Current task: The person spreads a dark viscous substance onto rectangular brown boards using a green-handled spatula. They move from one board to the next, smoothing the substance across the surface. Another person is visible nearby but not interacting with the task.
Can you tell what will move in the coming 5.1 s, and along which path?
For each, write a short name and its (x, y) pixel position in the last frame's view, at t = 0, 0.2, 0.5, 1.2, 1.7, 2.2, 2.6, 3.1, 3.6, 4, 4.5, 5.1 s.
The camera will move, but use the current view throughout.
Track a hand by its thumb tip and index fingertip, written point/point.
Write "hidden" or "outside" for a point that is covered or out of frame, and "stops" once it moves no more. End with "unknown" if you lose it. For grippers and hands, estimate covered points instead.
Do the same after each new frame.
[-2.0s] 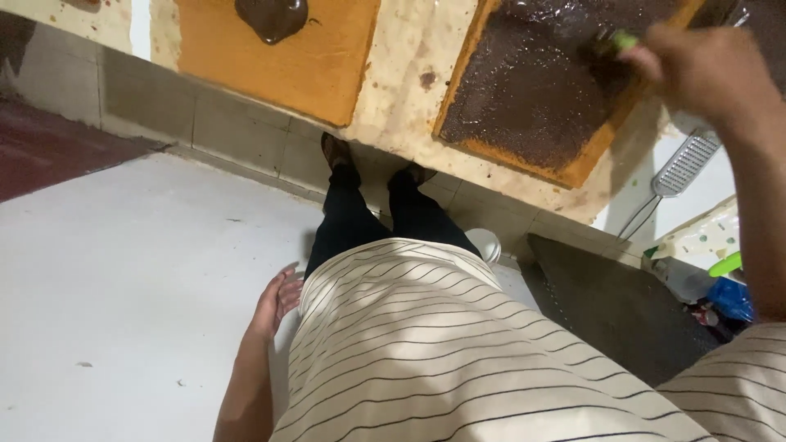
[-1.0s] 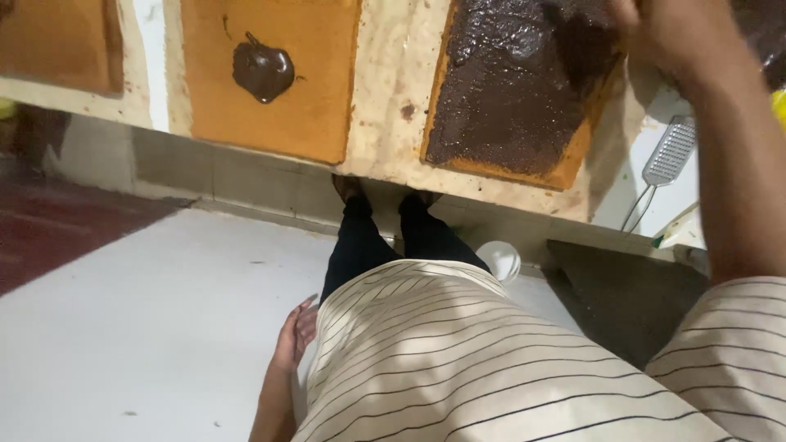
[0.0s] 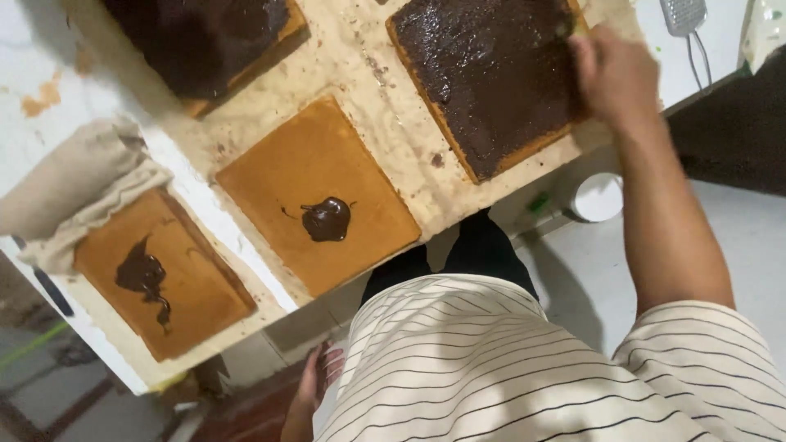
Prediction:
green-handled spatula: (562, 27) (560, 30) (567, 50) (545, 121) (563, 72) (579, 49) (576, 58) (519, 34) (509, 32) (510, 41) (557, 49) (609, 58)
left hand: (318, 345)/(332, 341) (306, 338)/(322, 338) (301, 333)/(311, 329) (291, 334)/(301, 331) (312, 340)/(328, 337) (329, 335)/(346, 334) (318, 327)/(334, 327) (303, 312)/(318, 308) (286, 318)/(299, 313) (277, 319)/(295, 313) (276, 321)/(289, 312) (296, 324)/(312, 323)
right hand: (573, 36)/(580, 59) (568, 41)/(569, 55) (562, 37)/(561, 62) (573, 133)/(577, 151) (579, 89)/(604, 104) (587, 63)/(604, 87) (587, 72)/(594, 94) (515, 56)/(511, 58) (491, 56)/(512, 42) (506, 73)/(523, 40) (567, 90)/(572, 79) (615, 81)/(616, 81)

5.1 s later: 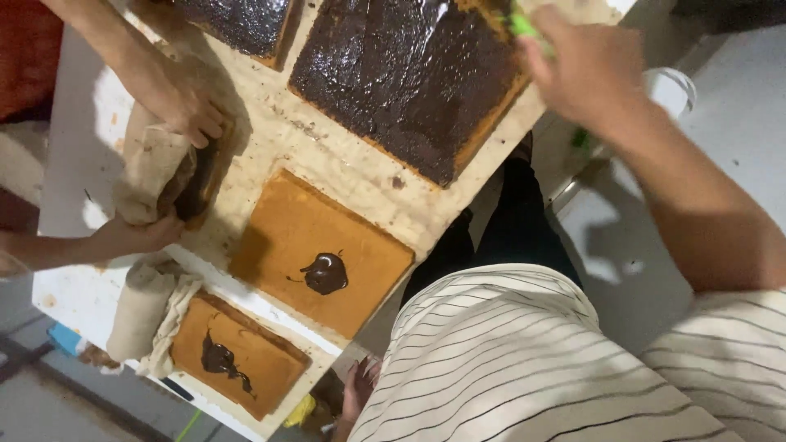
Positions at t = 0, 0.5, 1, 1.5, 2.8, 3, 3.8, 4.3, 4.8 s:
green-handled spatula: (510, 18) outside outside outside outside outside hidden hidden outside
left hand: (356, 361)/(373, 354) (429, 345)/(446, 337) (461, 344)/(466, 343) (469, 338)/(484, 328) (482, 346)/(496, 335) (481, 344)/(494, 332) (492, 345)/(506, 332) stops
right hand: (525, 41)/(533, 35) outside/(555, 13) (549, 14)/(548, 25) outside outside outside outside outside outside

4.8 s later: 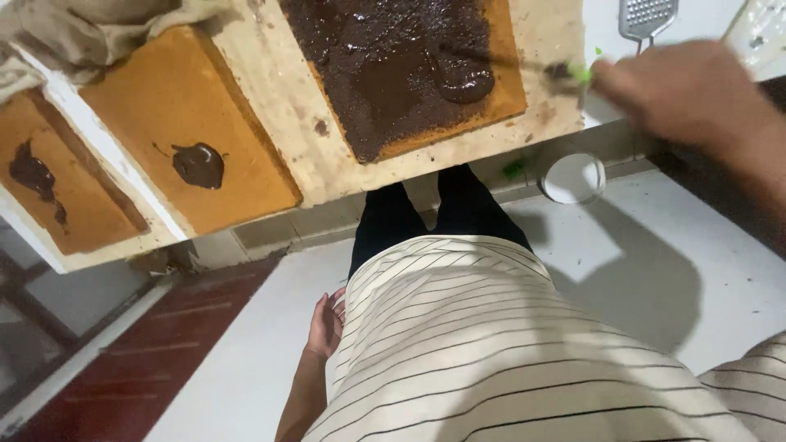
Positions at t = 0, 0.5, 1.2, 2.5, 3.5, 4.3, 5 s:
green-handled spatula: (559, 71) (421, 184) (496, 166) outside outside outside (539, 103)
left hand: (326, 294)/(346, 289) (278, 260)/(299, 259) (245, 246)/(267, 249) (391, 305)/(408, 293) (414, 310)/(430, 298) (413, 312)/(430, 300) (347, 286)/(366, 279)
right hand: (612, 88)/(627, 80) (473, 202)/(470, 185) (508, 196)/(507, 190) outside outside outside (606, 133)/(593, 142)

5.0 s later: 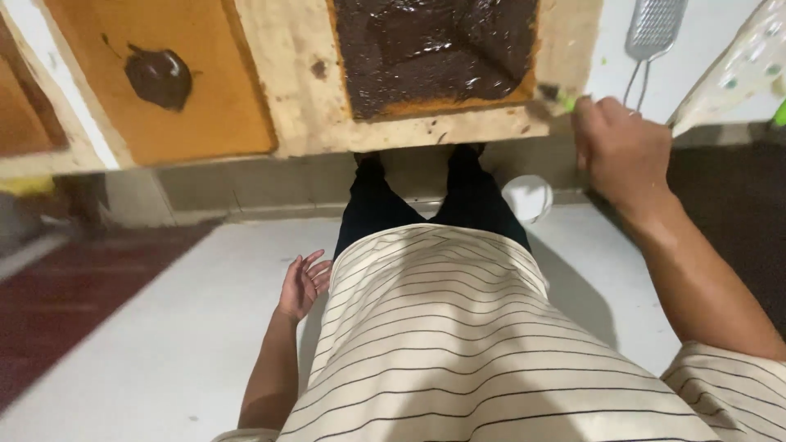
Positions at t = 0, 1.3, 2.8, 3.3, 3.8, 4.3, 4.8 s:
green-handled spatula: (548, 92) (488, 182) (430, 142) (487, 168) (412, 109) (437, 71) (474, 8)
left hand: (300, 256)/(322, 252) (179, 203)/(208, 208) (180, 199)/(209, 205) (177, 198)/(206, 203) (182, 205)/(212, 209) (181, 220)/(213, 222) (185, 231)/(216, 229)
right hand: (603, 134)/(591, 139) (487, 212)/(491, 203) (425, 175)/(431, 167) (482, 199)/(486, 192) (422, 146)/(431, 137) (443, 94)/(450, 101) (482, 27)/(489, 31)

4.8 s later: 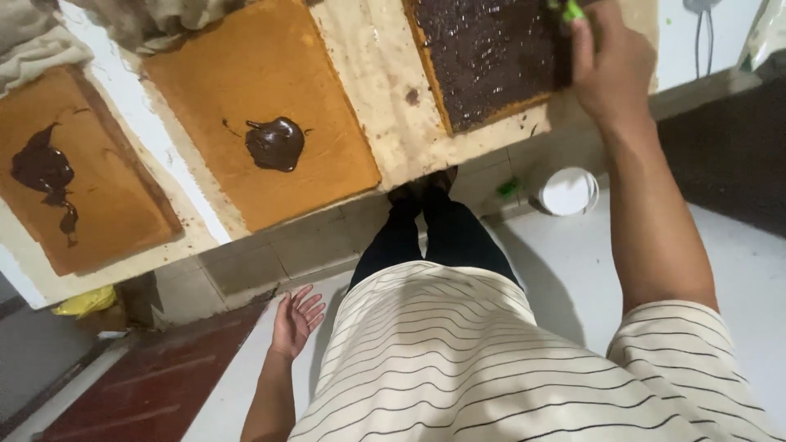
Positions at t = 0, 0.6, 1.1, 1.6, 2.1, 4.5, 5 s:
green-handled spatula: (566, 7) outside (434, 94) (325, 184) (363, 171) (257, 120) (320, 99)
left hand: (288, 293)/(311, 286) (320, 320)/(340, 307) (251, 302)/(274, 293) (166, 291)/(193, 290) (149, 291)/(178, 288) unknown
right hand: (580, 20)/(581, 23) outside (590, 90)/(580, 110) (346, 209)/(349, 218) (367, 195)/(375, 193) (279, 140)/(289, 140) (327, 126)/(331, 126)

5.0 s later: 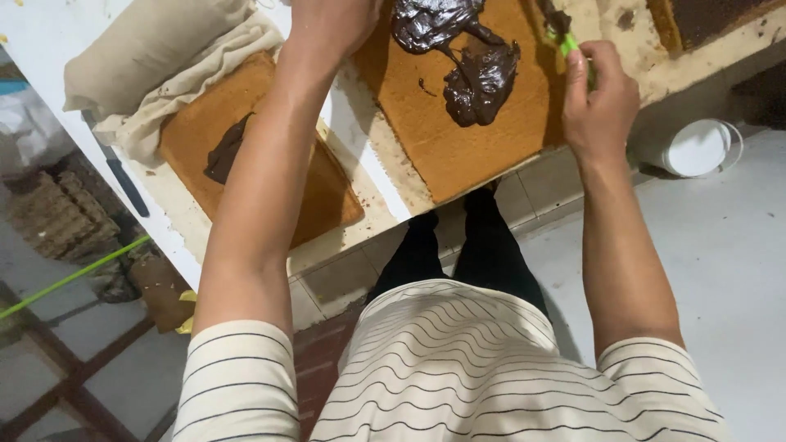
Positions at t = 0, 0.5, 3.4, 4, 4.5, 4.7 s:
green-handled spatula: (559, 27) (617, 55) hidden (498, 130) (499, 189) (566, 176)
right hand: (569, 55)/(563, 60) (638, 86)/(635, 71) unknown

